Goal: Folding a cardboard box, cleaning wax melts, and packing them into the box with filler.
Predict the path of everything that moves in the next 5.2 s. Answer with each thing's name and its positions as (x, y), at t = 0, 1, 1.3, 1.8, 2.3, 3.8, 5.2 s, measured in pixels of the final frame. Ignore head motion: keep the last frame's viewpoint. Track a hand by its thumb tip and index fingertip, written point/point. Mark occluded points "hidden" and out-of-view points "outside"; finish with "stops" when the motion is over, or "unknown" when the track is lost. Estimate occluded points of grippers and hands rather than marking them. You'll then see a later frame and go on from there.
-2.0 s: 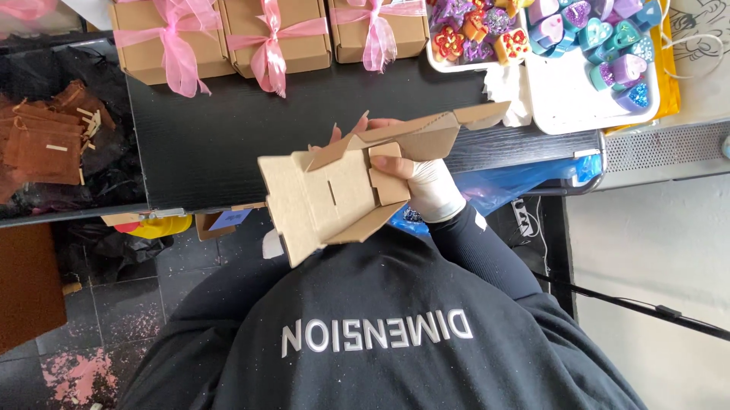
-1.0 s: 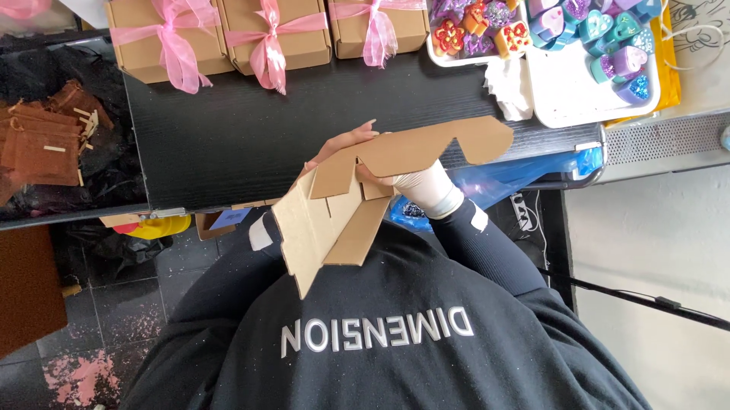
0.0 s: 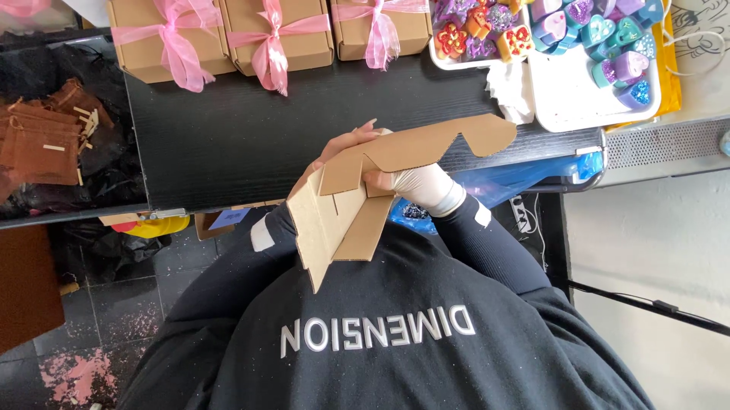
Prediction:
brown cardboard box: (356, 194) (337, 194) (340, 190) (327, 158) (386, 150) (377, 132) (374, 154)
left hand: (321, 159)/(370, 138) (325, 159)/(360, 130) (314, 159)/(344, 124) (267, 155)/(334, 128) (343, 174)/(349, 128) (350, 171)/(338, 141) (345, 177)/(331, 120)
right hand: (366, 178)/(357, 142) (395, 162)/(368, 137) (393, 158)/(369, 144) (445, 105)/(377, 95) (407, 214)/(453, 82) (399, 208)/(403, 124) (389, 151)/(379, 114)

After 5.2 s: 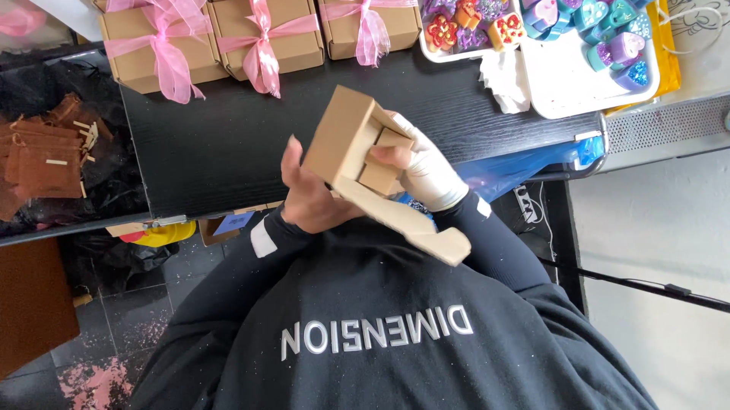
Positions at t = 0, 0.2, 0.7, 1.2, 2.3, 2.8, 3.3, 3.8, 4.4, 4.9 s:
brown cardboard box: (363, 154) (365, 195) (358, 205) (359, 208) (336, 201) (323, 188) (374, 154) (388, 166) (361, 136) (360, 110)
white wipe: (505, 80) (505, 80) (505, 80) (505, 80) (505, 80) (505, 80) (505, 80) (505, 80) (504, 79) (488, 126)
left hand: (333, 179)/(316, 122) (370, 168)/(350, 119) (367, 164)/(382, 146) (368, 178)/(375, 152) (322, 154)/(336, 152) (325, 161)/(283, 138) (378, 203)/(305, 171) (379, 221)/(347, 138) (354, 192)/(308, 112) (354, 168)/(296, 97)
right hand: (379, 150)/(367, 114) (375, 172)/(359, 141) (361, 182)/(354, 140) (364, 179)/(351, 144) (365, 186)/(339, 150) (451, 99)/(363, 112) (433, 144)/(417, 117) (426, 131)/(418, 107) (465, 117)/(485, 73) (490, 133)/(481, 108)

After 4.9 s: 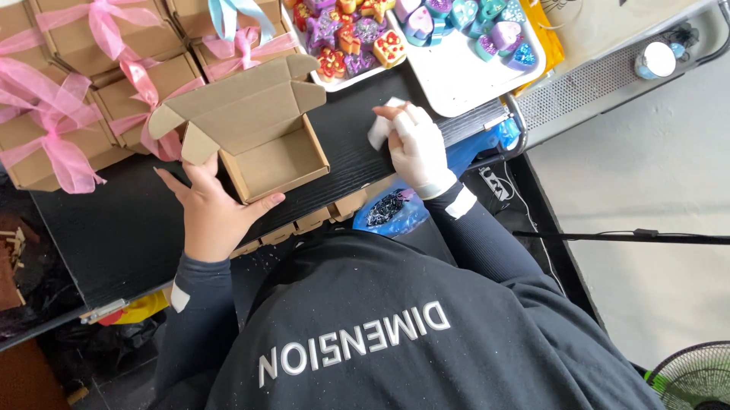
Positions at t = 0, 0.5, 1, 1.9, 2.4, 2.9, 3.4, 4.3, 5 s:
brown cardboard box: (265, 142) (261, 141) (255, 140) (255, 143) (254, 140) (256, 144) (240, 141) stops
white wipe: (386, 125) hidden hidden (428, 95) hidden hidden hidden (441, 159) (311, 227)
blue heart wax melt with white dots: hidden hidden (468, 16) (353, 145) (353, 145) (353, 145) (353, 145) (363, 168) (282, 200)
purple glitter heart wax melt: hidden hidden hidden hidden hidden outside (386, 134) (359, 144) (359, 144)
left hand: (282, 196)/(202, 146) (276, 197)/(198, 148) (273, 195)/(190, 145) (272, 194)/(190, 142) (271, 193)/(195, 145) (272, 194)/(189, 146) (233, 199)/(139, 189) (367, 177)/(359, 143) (305, 217)/(253, 174)
right hand: (397, 129)/(379, 110) (458, 39)/(482, 2) (458, 36)/(482, 3) (399, 79)/(399, 71) (431, 7)/(456, 0) (432, 4)/(462, 3) (388, 147)/(402, 122) (432, 182)/(429, 132) (333, 215)/(299, 211)

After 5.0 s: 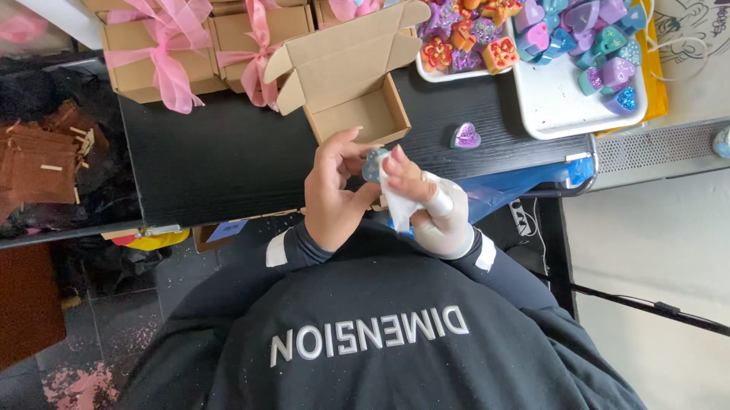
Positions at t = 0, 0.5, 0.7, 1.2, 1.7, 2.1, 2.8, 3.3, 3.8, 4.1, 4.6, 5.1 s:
white wipe: (399, 199) (439, 162) (420, 167) (404, 182) (399, 193) (506, 156) (487, 116) (467, 121) (424, 201) (461, 162) (395, 181) (389, 196)
blue heart wax melt with white dots: (375, 165) (378, 180) (389, 183) (391, 201) (388, 194) (314, 167) (270, 156) stops
purple glitter heart wax melt: (465, 137) (465, 137) (465, 137) (465, 137) (465, 137) (465, 137) (465, 137) (425, 134) (379, 215) (381, 219) (372, 202) (365, 176)
left hand: (391, 188)/(357, 131) (388, 201)/(375, 152) (400, 206)/(389, 165) (384, 201)/(405, 180) (383, 204)/(405, 176) (337, 186)/(322, 152) (289, 168)/(245, 123) (310, 189)/(305, 168) (368, 211)/(382, 178) (370, 221)/(379, 169) (362, 199)/(361, 153) (357, 185)/(355, 148)
right hand: (413, 195)/(392, 180) (446, 163)/(444, 129) (432, 168)/(418, 126) (408, 204)/(377, 169) (396, 195)/(383, 203) (440, 163)/(483, 141) (422, 137)/(477, 95) (418, 155)/(435, 137) (390, 254)/(401, 187) (438, 167)/(444, 148) (392, 205)/(368, 184) (373, 190)/(378, 167)

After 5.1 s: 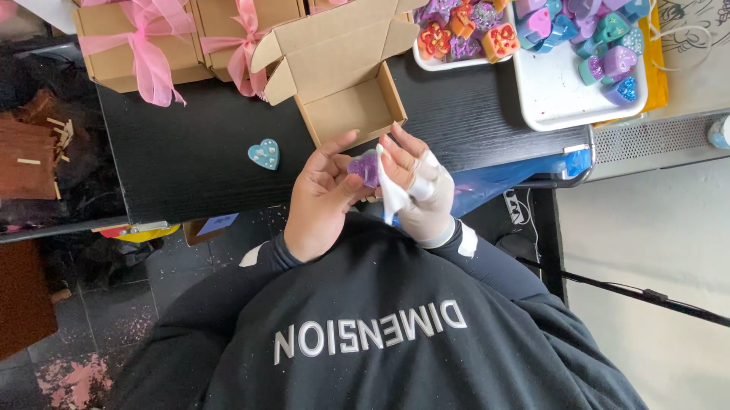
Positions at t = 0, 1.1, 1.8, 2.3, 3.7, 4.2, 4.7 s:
white wipe: (391, 191) (391, 177) (497, 107) (500, 83) (487, 107) stops
purple glitter heart wax melt: (365, 170) (396, 201) (359, 187) (317, 174) (269, 173) stops
blue plastic bag: (481, 186) (481, 186) (481, 186) (481, 186) (481, 186) (481, 186) (431, 213)
left hand: (356, 179)/(354, 140) (391, 226)/(400, 182) (369, 207)/(344, 169) (334, 187)/(309, 170) (265, 198)/(255, 184) (338, 236)/(347, 231) (366, 218)/(370, 201)
right hand: (373, 184)/(378, 161) (411, 212)/(378, 208) (480, 128)/(502, 113) (492, 114)/(498, 102) (396, 224)/(400, 213) (379, 219)/(389, 206) (387, 214)/(377, 203)

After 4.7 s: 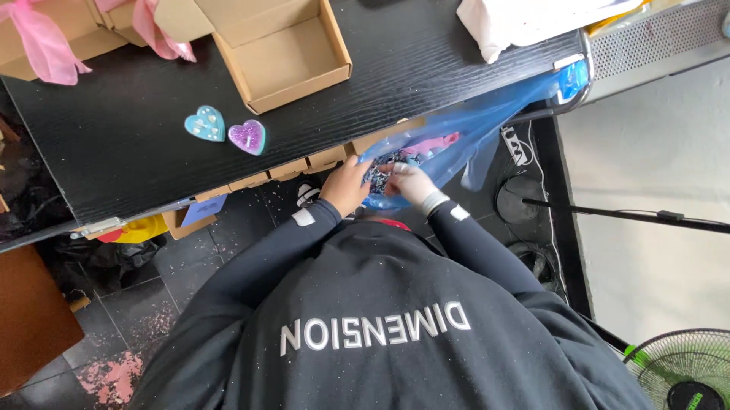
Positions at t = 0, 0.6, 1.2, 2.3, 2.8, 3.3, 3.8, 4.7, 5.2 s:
clump of black and white shredded paper: (380, 178) (376, 169) (409, 149) (391, 166) (379, 166) (410, 151) (381, 170) (441, 145) (390, 159)
blue plastic bag: (433, 154) (437, 145) (464, 141) (445, 142) (444, 138) (440, 137) (436, 136) (442, 151) (448, 141)
left hand: (368, 184)/(371, 166) (362, 187)/(363, 150) (379, 183)/(370, 140) (373, 193)/(371, 143) (372, 191)/(372, 147) (373, 189)/(368, 143) (376, 192)/(374, 149) (374, 185)/(365, 179) (376, 184)/(364, 173)
right hand: (390, 179)/(379, 170) (384, 168)/(385, 157) (423, 141)/(409, 133) (407, 177)/(406, 167) (390, 162)/(378, 151) (402, 160)/(399, 142) (387, 162)/(385, 156) (435, 134)/(430, 128) (383, 184)/(381, 159)

